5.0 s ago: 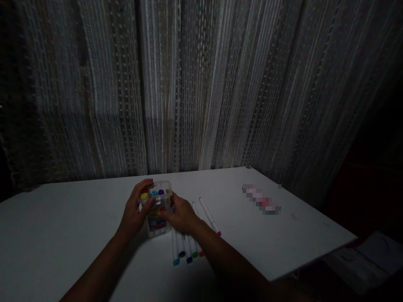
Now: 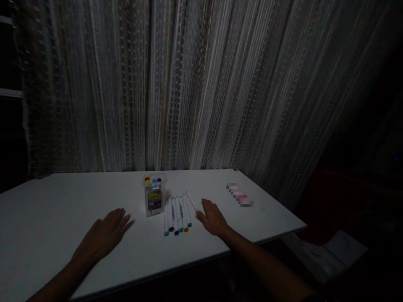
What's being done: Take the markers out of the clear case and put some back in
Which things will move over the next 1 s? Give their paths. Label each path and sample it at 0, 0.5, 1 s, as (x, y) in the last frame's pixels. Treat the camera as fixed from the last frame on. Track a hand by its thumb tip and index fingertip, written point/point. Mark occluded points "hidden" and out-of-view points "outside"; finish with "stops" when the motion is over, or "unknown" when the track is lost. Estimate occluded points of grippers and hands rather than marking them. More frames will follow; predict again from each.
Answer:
right hand: (198, 211)/(203, 200) (196, 178)/(195, 176) (194, 176)/(192, 177)

